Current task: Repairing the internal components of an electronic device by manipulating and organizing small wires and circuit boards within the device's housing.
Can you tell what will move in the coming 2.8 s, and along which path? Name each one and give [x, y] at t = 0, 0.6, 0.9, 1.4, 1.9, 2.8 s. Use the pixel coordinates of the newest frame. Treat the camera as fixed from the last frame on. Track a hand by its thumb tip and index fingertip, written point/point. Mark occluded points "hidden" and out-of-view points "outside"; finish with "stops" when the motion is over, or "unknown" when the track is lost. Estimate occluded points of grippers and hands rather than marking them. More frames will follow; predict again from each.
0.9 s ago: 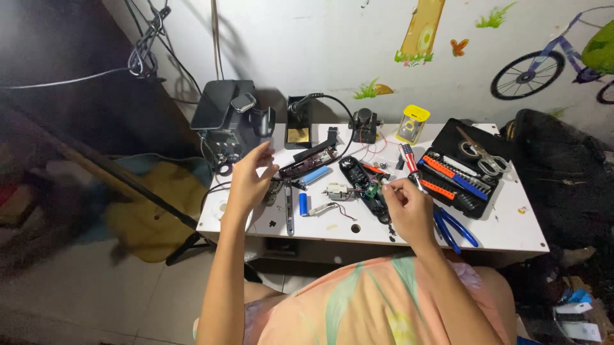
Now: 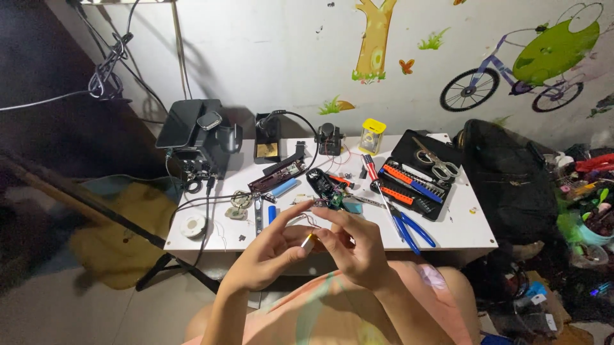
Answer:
small white cylindrical piece with amber tip: [309, 241] [307, 232] [312, 226] [302, 212] [273, 195] [235, 173]
short thin wire: [318, 230] [323, 232] [323, 233] [322, 227] [336, 226] [333, 232]
left hand: [304, 249]/[313, 202] [306, 242]/[313, 205] [319, 238]/[317, 214] [307, 217]/[305, 204] [250, 173]/[244, 166] [231, 175]/[226, 172]
right hand: [322, 232]/[316, 211] [328, 231]/[326, 230] [322, 234]/[320, 233] [322, 229]/[320, 228] [331, 229]/[328, 228] [328, 233]/[326, 233]

